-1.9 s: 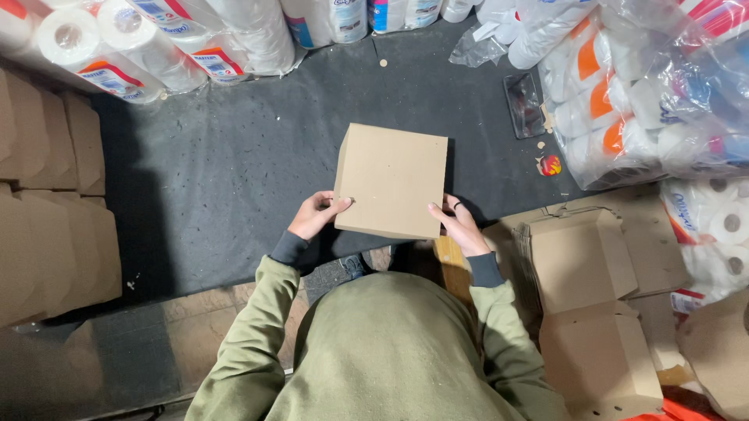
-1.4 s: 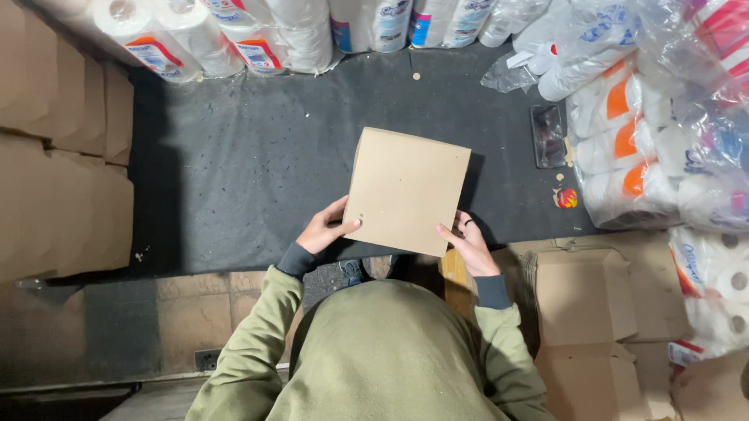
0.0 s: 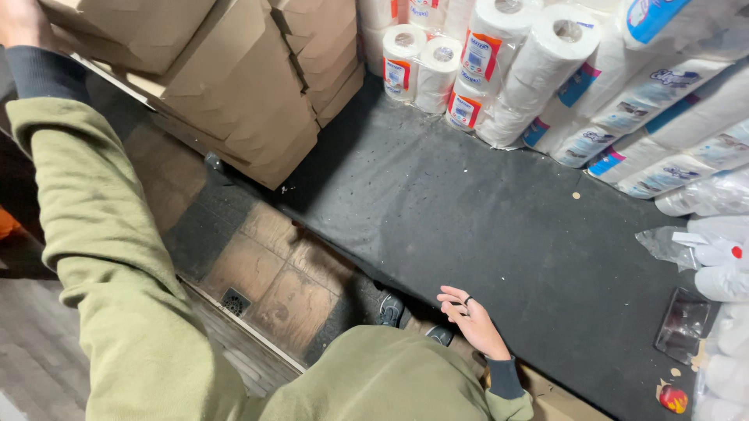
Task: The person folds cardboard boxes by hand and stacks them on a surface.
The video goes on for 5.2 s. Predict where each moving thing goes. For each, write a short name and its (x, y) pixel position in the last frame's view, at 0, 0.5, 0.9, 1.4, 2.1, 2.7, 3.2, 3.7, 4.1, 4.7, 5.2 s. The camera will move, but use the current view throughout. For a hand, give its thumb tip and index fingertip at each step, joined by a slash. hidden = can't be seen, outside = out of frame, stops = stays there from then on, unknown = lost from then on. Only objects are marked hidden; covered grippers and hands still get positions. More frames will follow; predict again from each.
brown cardboard box: outside outside outside outside outside (628, 278) (535, 244) (533, 244) (534, 244) (570, 261) (568, 259)
right hand: (446, 303)/(441, 289) (477, 350)/(474, 344) outside outside outside (517, 325)/(522, 317) (485, 304)/(497, 279) (533, 309)/(540, 298) (525, 303)/(527, 306) (486, 286)/(493, 278) (496, 275)/(498, 283)

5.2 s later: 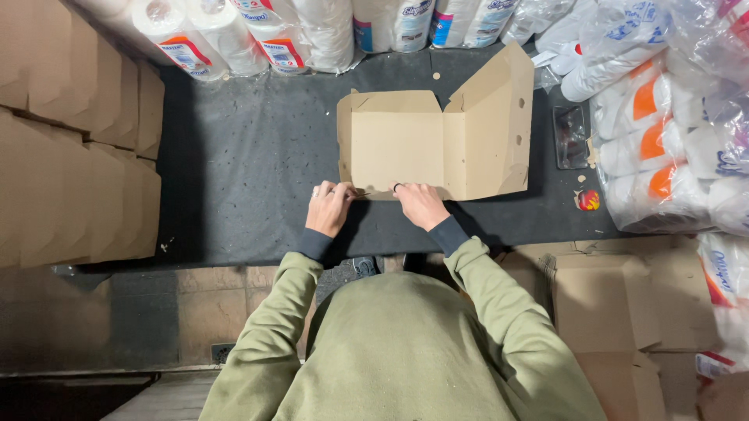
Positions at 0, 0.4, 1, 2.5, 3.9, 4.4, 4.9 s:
brown cardboard box: (439, 143) (440, 143) (460, 137) (450, 148) (424, 125) stops
left hand: (355, 196)/(352, 189) (345, 186)/(353, 180) (426, 214)/(421, 194) (409, 190)/(403, 192) (414, 249)/(418, 243) (432, 228)/(437, 215) (423, 215)/(420, 216)
right hand: (395, 194)/(402, 198) (402, 213)/(401, 215) (466, 235)/(472, 216) (446, 206)/(452, 207) (475, 133)/(486, 129) (442, 247)/(451, 207) (442, 237)/(447, 226)

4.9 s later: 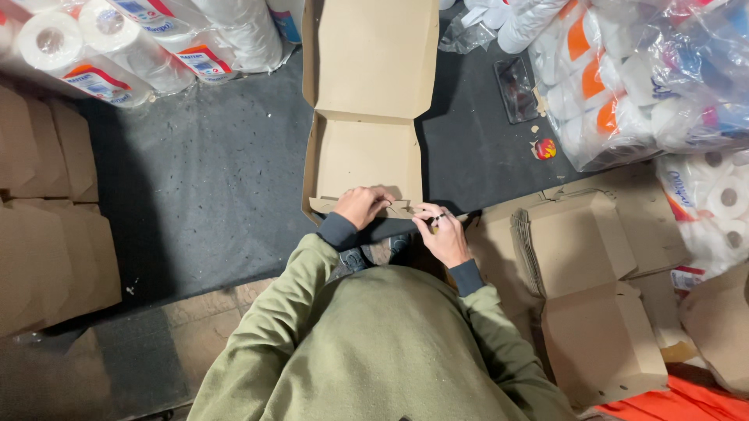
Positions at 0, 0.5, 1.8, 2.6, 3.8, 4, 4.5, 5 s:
brown cardboard box: (367, 115) (364, 118) (368, 116) (360, 169) (133, 150) (142, 154) stops
brown cardboard box: (591, 292) (591, 292) (591, 292) (591, 292) (591, 292) (591, 292) (604, 289) (655, 302)
left hand: (389, 202)/(387, 203) (310, 235)/(305, 217) (314, 215)/(315, 203) (325, 203)/(313, 192) (173, 181)/(141, 193) (204, 196)/(189, 202) (393, 217)/(384, 214) (390, 220)/(384, 216)
right hand: (412, 220)/(415, 208) (389, 219)/(396, 219) (413, 129)/(428, 105) (390, 203)/(407, 182) (424, 234)/(423, 222) (488, 239)/(490, 235) (545, 250)/(549, 253) (651, 326)/(650, 324)

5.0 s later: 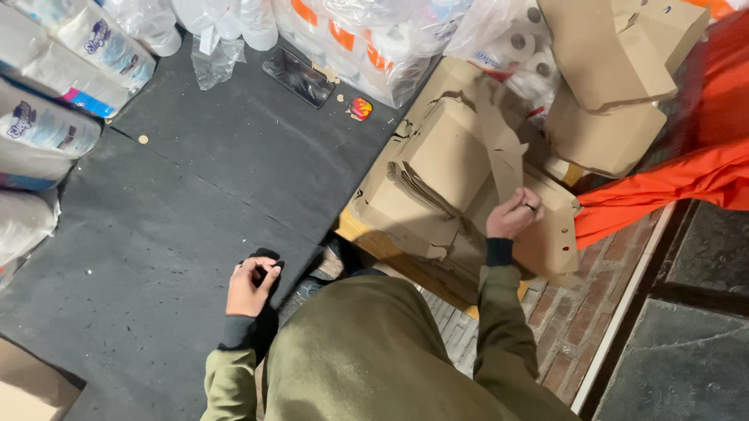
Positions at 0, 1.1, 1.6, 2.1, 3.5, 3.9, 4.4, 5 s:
brown cardboard box: (515, 170) (128, 285) (203, 229) (208, 234) (211, 204) (214, 217) (198, 183) (191, 191)
left hand: (280, 268)/(272, 269) (182, 335)/(192, 339) (255, 275)/(245, 259) (258, 249)/(254, 248) (206, 290)/(204, 294) (174, 294)/(178, 282) (231, 246)/(224, 243) (291, 224)/(281, 223)
right hand: (524, 191)/(524, 189) (184, 357)/(165, 348) (306, 240)/(285, 217) (280, 246)/(277, 236) (236, 268)/(249, 263) (268, 274)/(278, 274) (292, 199)/(282, 195) (330, 225)/(327, 211)

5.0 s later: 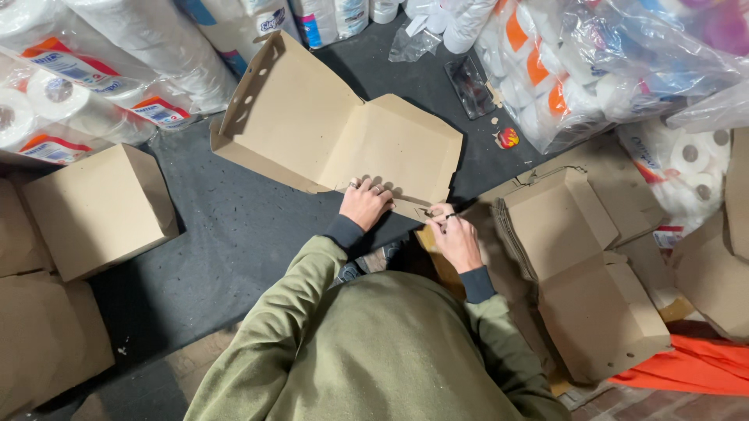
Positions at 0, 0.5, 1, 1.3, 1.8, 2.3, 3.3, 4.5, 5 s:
brown cardboard box: (345, 134) (354, 143) (357, 147) (355, 145) (350, 150) (349, 137) (366, 129) stops
left hand: (393, 204)/(387, 199) (344, 214)/(350, 188) (331, 202)/(327, 202) (331, 195)/(328, 199) (334, 196)/(333, 201) (288, 219)/(286, 211) (300, 212)/(308, 211) stops
right hand: (427, 223)/(431, 210) (439, 217)/(445, 207) (365, 203)/(374, 201) (371, 203)/(376, 201) (352, 201)/(356, 200) (370, 190)/(373, 185) (390, 230)/(394, 212) (395, 172)/(412, 147) (422, 157)/(429, 136)

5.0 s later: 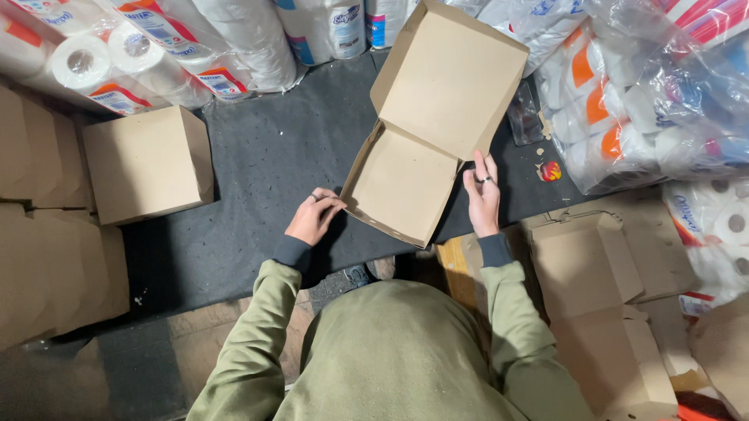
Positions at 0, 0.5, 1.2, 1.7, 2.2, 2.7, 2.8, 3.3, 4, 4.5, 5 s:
brown cardboard box: (424, 131) (405, 183) (285, 190) (110, 172) (191, 163) stops
brown cardboard box: (597, 310) (597, 310) (597, 310) (597, 310) (597, 310) (597, 310) (673, 306) (669, 322) outside (542, 171) (381, 182)
left hand: (340, 206)/(343, 207) (333, 180)/(345, 185) (281, 233)/(271, 222) (151, 211)/(127, 236) (232, 202)/(225, 209) (411, 233)/(402, 231) (411, 234)/(399, 233) (411, 237)/(403, 233) (409, 235)/(405, 232) (448, 301)/(454, 243) (344, 217)/(340, 209)
right hand: (469, 172)/(479, 153) (450, 216)/(453, 211) (371, 249)/(366, 220) (371, 251)/(365, 234) (512, 248)/(515, 244) (541, 285)/(551, 284) (542, 287)/(551, 285) (552, 302)/(554, 287) outside (479, 298)/(457, 284) (325, 228)/(305, 226)

